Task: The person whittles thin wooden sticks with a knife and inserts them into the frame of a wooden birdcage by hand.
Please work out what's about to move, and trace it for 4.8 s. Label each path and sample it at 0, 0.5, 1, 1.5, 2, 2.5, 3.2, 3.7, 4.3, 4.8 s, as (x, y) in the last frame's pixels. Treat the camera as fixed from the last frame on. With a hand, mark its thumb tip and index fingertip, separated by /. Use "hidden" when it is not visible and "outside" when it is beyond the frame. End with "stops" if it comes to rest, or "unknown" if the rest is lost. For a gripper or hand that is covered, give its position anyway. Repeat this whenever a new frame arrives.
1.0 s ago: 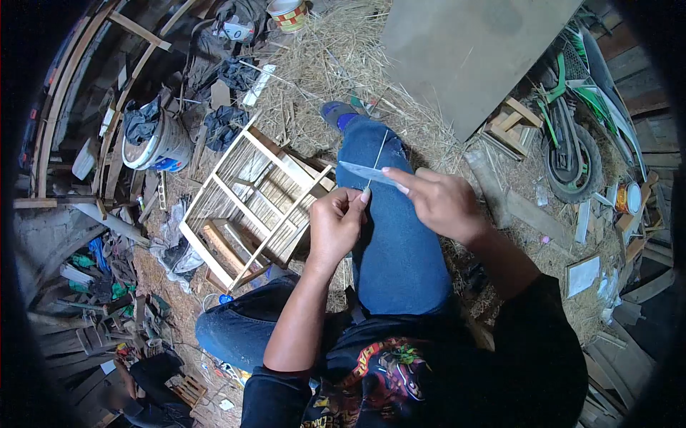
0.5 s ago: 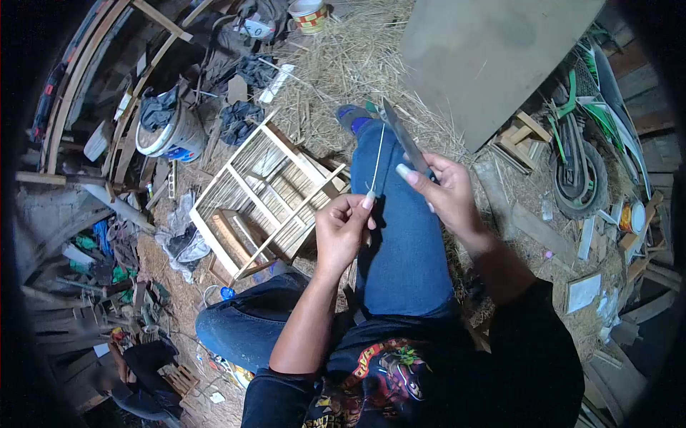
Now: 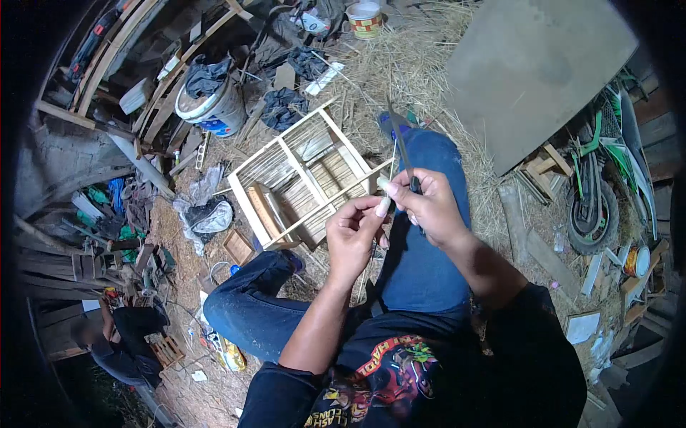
knife with dark handle: (405, 158) (327, 172) (291, 210) (327, 259) (310, 251) (314, 247) stops
thin wooden stick: (385, 199) (324, 240) (295, 279) (267, 275) (270, 275) (275, 272) (278, 273) (304, 212) (338, 133) (347, 124)
left hand: (380, 205)/(383, 202) (311, 222)/(323, 234) (277, 250)/(289, 254) (245, 261)/(255, 260) (253, 261)/(262, 259) (257, 256)/(267, 255) (256, 256)/(263, 255) (253, 212)/(258, 213) (293, 162)/(287, 169) (304, 165)/(296, 167)
right hand: (388, 185)/(388, 189) (320, 205)/(326, 210) (296, 237)/(304, 230) (338, 268)/(343, 262) (316, 261)/(325, 256) (317, 254)/(323, 254) (309, 272)/(316, 269) (287, 216)/(291, 215) (310, 135)/(309, 134) (326, 134)/(324, 137)

